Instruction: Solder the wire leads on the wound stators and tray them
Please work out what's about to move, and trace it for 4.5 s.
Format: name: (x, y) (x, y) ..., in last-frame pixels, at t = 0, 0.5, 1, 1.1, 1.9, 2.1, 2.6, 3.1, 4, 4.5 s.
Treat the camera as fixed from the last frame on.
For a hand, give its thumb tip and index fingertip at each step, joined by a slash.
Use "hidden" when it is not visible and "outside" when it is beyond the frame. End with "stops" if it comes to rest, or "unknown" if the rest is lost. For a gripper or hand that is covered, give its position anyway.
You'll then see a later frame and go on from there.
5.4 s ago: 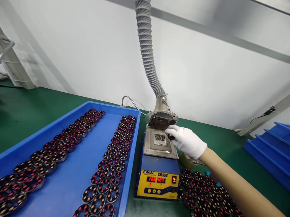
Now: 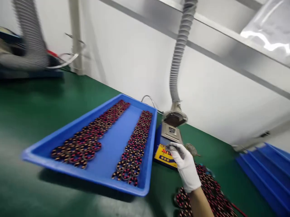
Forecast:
black stator with red windings: hidden (181, 198) (203, 179) (220, 179) (215, 172) (214, 164) (205, 163) (206, 167) (213, 168) (213, 165)
right hand: (168, 149)/(165, 147) (175, 203)/(176, 203) (218, 188)/(200, 165) (238, 186)/(215, 159) (257, 174)/(239, 169) (229, 171)/(210, 154) (212, 162)/(196, 152) (209, 163)/(195, 156) (215, 162)/(197, 158) (213, 165)/(201, 154)

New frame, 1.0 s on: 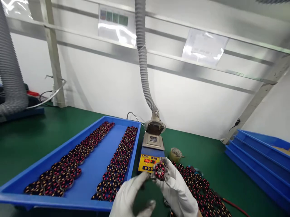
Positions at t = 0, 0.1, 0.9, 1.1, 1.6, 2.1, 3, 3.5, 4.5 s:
black stator with red windings: (160, 171) (163, 165) (167, 163) (165, 156) (161, 158) (159, 160) (162, 159) (162, 157) (162, 161)
right hand: (166, 174)/(161, 161) (172, 166)/(164, 152) (189, 154)/(181, 154) (170, 158)/(164, 149) (165, 155)/(157, 151) (162, 156)/(155, 154) (165, 154)/(155, 155) (164, 157)/(160, 151) (161, 165)/(168, 161)

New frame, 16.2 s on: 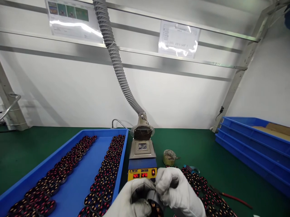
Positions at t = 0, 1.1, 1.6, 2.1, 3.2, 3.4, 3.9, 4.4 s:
black stator with copper windings: (155, 204) (148, 174) (145, 182) (145, 181) (146, 185) (144, 187) (146, 188) (145, 175)
left hand: (158, 205)/(155, 193) (141, 182)/(148, 174) (148, 192)/(150, 167) (144, 184)/(145, 176) (139, 190)/(141, 185) (122, 179)/(122, 179) (136, 187)/(136, 188) (133, 186)/(135, 189)
right hand: (154, 201)/(157, 195) (148, 180)/(146, 164) (150, 173)/(141, 169) (147, 177)/(143, 168) (151, 177)/(140, 172) (149, 183)/(140, 173) (153, 188)/(142, 174) (146, 182)/(148, 165)

